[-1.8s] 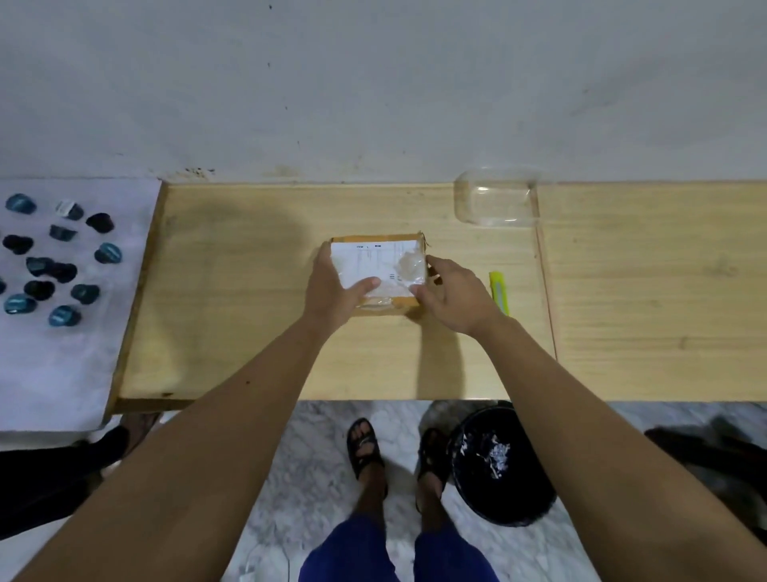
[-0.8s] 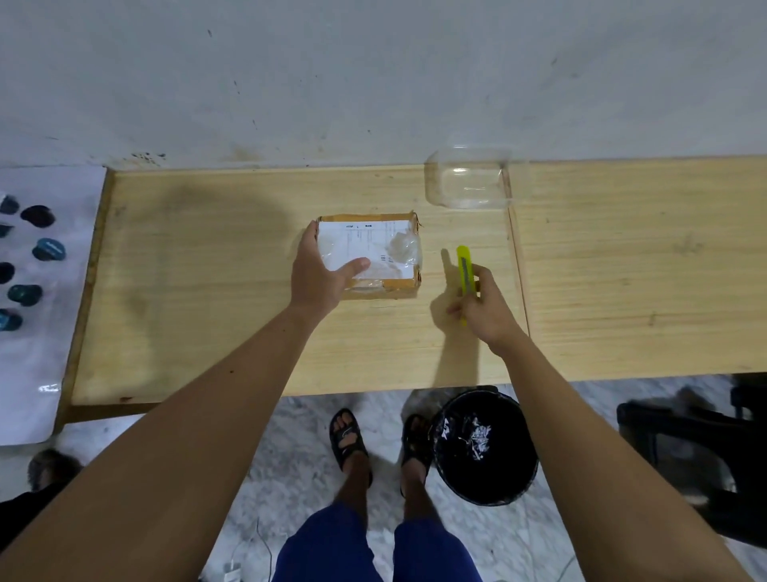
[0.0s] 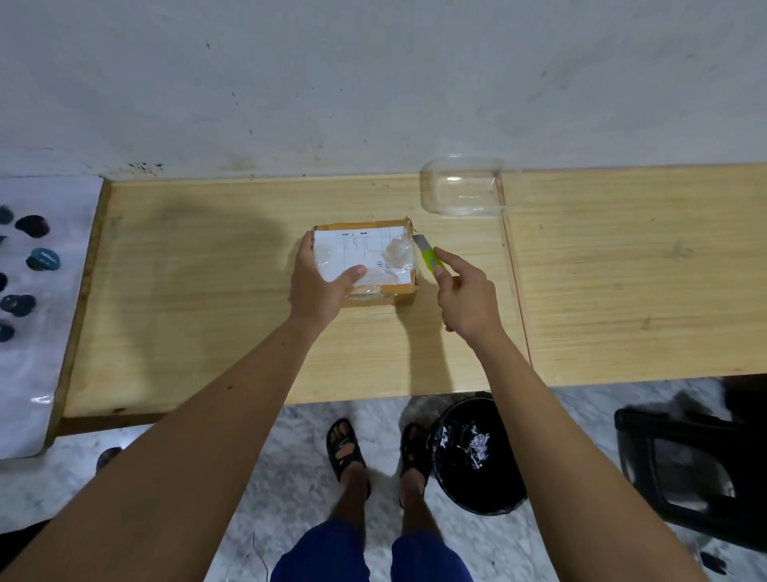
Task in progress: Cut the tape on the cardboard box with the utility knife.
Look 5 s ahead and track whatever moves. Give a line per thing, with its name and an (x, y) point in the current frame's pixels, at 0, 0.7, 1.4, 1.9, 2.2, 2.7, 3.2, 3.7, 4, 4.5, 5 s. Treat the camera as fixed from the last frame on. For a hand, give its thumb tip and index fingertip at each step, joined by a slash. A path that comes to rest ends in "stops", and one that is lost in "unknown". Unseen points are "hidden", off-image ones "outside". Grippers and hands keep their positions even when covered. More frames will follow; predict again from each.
cardboard box with white label: (366, 259) (365, 258) (371, 257) (394, 264) (405, 266) (418, 260) (418, 261) (421, 257) (433, 254) (442, 252) (444, 252)
yellow-green utility knife: (436, 266) (430, 266) (443, 300) (470, 307) (462, 316) (482, 298) (475, 320) (489, 321) (518, 314) (519, 332) (528, 307)
left hand: (364, 269)/(315, 233) (361, 265)/(314, 232) (370, 266)/(316, 245) (389, 282)/(338, 227) (403, 282)/(379, 246) (416, 273)/(398, 258) (420, 273)/(396, 262) (426, 271)/(404, 266) (426, 289)/(405, 248) (446, 278)/(436, 227) (437, 277)/(429, 234)
right hand: (442, 263)/(435, 248) (441, 276)/(433, 259) (460, 296)/(450, 275) (476, 305)/(472, 282) (468, 312)/(464, 288) (472, 295)/(472, 273) (464, 319)/(464, 294) (478, 327)/(478, 302) (500, 324)/(504, 298) (491, 342)/(494, 316) (493, 316)/(500, 295)

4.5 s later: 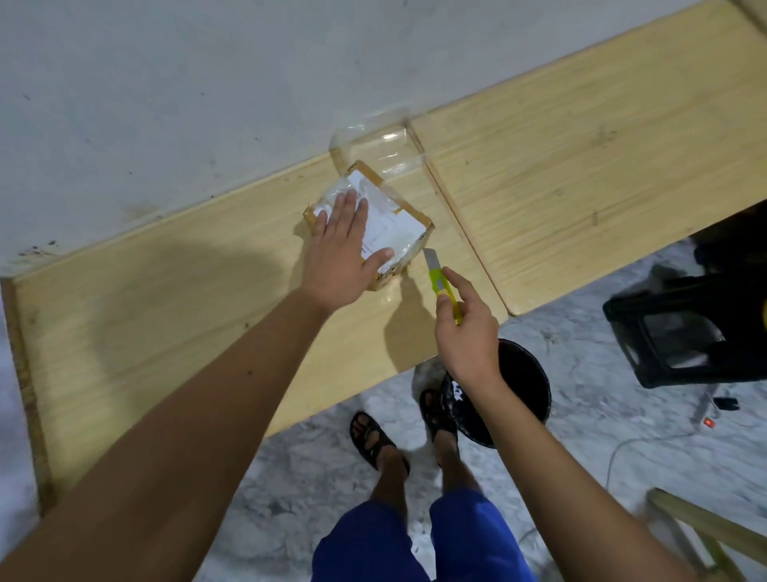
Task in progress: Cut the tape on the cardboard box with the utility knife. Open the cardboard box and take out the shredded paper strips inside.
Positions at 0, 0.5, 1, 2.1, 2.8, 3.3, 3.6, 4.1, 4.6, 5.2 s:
cardboard box with white label: (372, 224) (373, 224) (372, 223) (373, 224) (369, 220) (372, 223) (372, 221) (373, 219) (342, 237) (296, 234)
yellow-green utility knife: (442, 287) (439, 260) (435, 260) (459, 276) (486, 216) (500, 193) (492, 193) (495, 193) (472, 197) (472, 197)
left hand: (387, 248)/(358, 201) (376, 252)/(355, 210) (376, 268)/(355, 212) (378, 266)/(355, 209) (381, 265)/(353, 212) (395, 264)/(353, 212) (395, 260)/(353, 209) (421, 254)/(355, 208) (351, 288)/(304, 243) (255, 277)/(237, 258)
right hand: (449, 295)/(444, 268) (443, 269)/(443, 245) (437, 272)/(438, 246) (462, 277)/(459, 304) (463, 231)/(465, 197) (487, 200)/(499, 185) (484, 202)/(494, 192) (484, 201)/(496, 188) (366, 203)/(362, 174) (344, 242)/(328, 211)

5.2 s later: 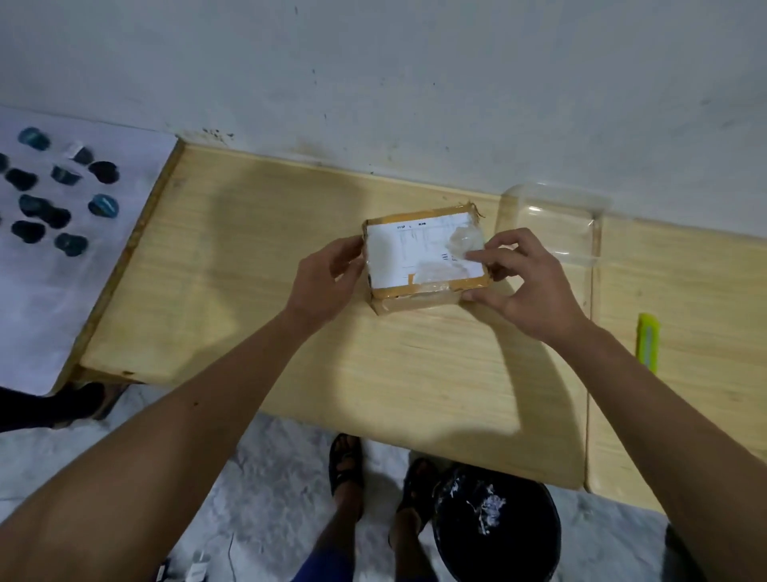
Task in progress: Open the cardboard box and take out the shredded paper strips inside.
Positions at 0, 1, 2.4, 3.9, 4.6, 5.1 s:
cardboard box with white label: (425, 257) (418, 234) (421, 228) (400, 225) (393, 229) (392, 226)
bunch of white shredded paper: hidden (414, 244) (406, 243) (468, 239) (478, 308) (471, 323)
left hand: (362, 269)/(358, 242) (394, 293)/(373, 213) (390, 295)/(369, 217) (366, 278)/(354, 202) (359, 280)/(351, 205) (360, 279)/(350, 211)
right hand: (466, 295)/(471, 256) (481, 153)/(485, 152) (410, 269)/(409, 212) (462, 271)/(477, 239) (479, 342)/(487, 300) (478, 275)/(478, 273)

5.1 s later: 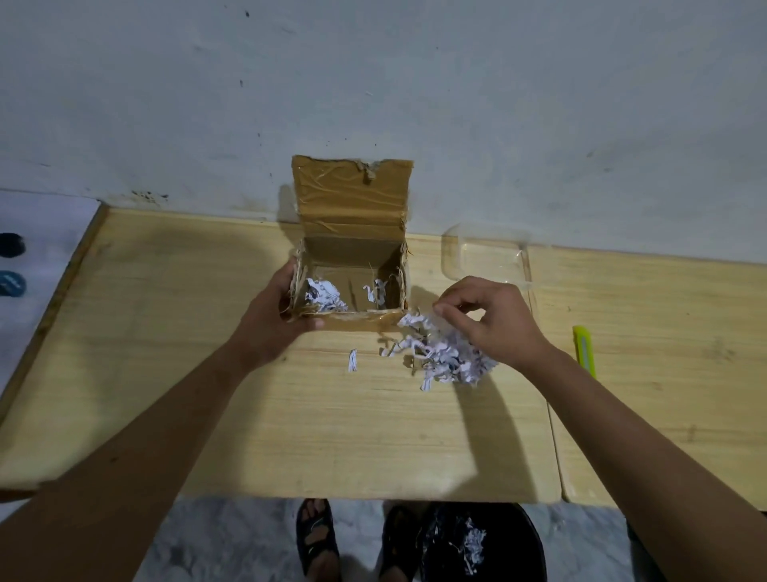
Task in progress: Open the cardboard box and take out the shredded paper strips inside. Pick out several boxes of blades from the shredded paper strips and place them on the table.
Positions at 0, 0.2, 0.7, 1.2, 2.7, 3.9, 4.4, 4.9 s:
left hand: (323, 329)/(305, 262) (323, 329)/(305, 263) (322, 335)/(299, 266) (319, 333)/(295, 265) (324, 324)/(302, 258) (345, 322)/(287, 265) (457, 412)/(454, 323) (447, 363)/(445, 329)
right hand: (439, 311)/(438, 308) (412, 318)/(414, 303) (327, 298)/(326, 260) (324, 313)/(311, 294) (423, 309)/(421, 287) (450, 362)/(449, 325) (462, 407)/(464, 336) (470, 365)/(468, 336)

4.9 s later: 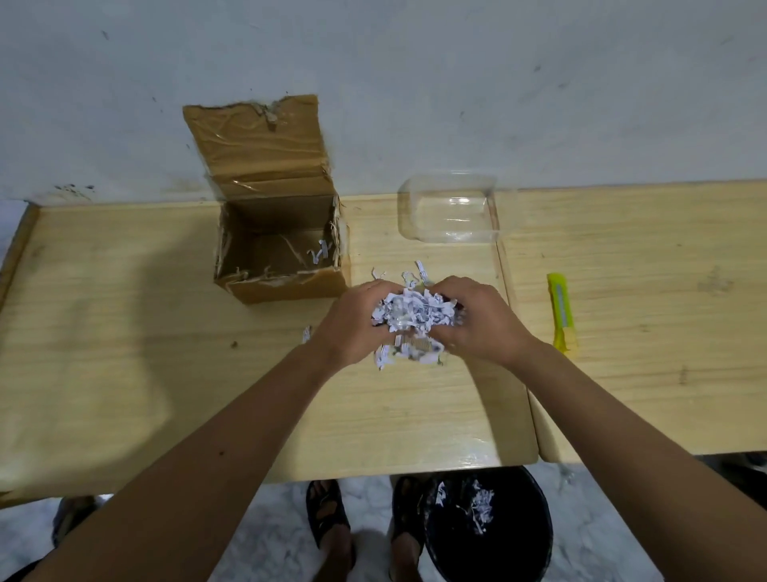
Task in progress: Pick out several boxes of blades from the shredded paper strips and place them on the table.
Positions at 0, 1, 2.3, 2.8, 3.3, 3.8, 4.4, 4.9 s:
bunch of white shredded paper: (413, 313) (409, 291) (410, 293) (399, 290) (411, 297) (412, 297) (406, 293) (403, 291)
tan and teal blade box: hidden (403, 352) (411, 363) (465, 299) (480, 270) stops
left hand: (406, 330)/(402, 293) (408, 307)/(397, 291) (413, 308)/(391, 284) (399, 313)/(389, 301) (404, 312)/(387, 313) (405, 314)/(392, 314) (403, 311)/(393, 291) (376, 317)/(382, 287)
right hand: (430, 329)/(425, 299) (435, 304)/(439, 265) (418, 373)/(414, 339) (476, 316)/(478, 286) (486, 283)/(485, 258) (517, 283)/(516, 261) (436, 323)/(433, 312) (431, 339)/(423, 311)

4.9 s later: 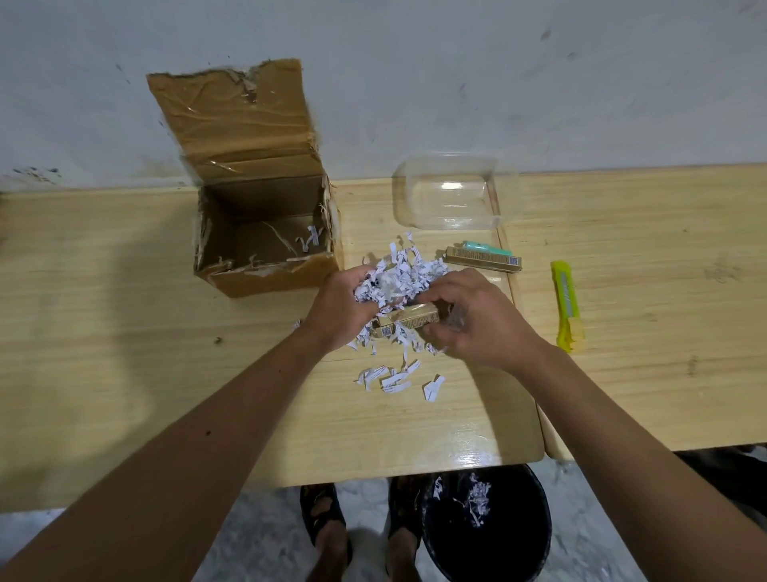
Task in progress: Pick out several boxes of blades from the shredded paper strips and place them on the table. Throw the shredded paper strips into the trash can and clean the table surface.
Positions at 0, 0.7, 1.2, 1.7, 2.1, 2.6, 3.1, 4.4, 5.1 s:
bunch of white shredded paper: (399, 281) (396, 280) (396, 283) (404, 284) (405, 284) (405, 286) (400, 286) (376, 311) (388, 344)
tan blade box: (405, 318) (418, 311) (479, 293) (478, 272) stops
left hand: (371, 309)/(377, 277) (363, 313)/(371, 281) (372, 306)/(383, 295) (379, 306)/(384, 297) (383, 305)/(387, 299) (376, 308)/(389, 295) (390, 318)/(384, 291) (386, 395)/(350, 283) (380, 390)/(374, 298)
right hand: (431, 331)/(421, 302) (438, 324)/(433, 292) (487, 314)/(494, 284) (490, 289)/(493, 257) (502, 292)/(505, 248) (518, 287)/(519, 286) (439, 312)/(443, 299) (386, 353)/(373, 253) (393, 387)/(399, 301)

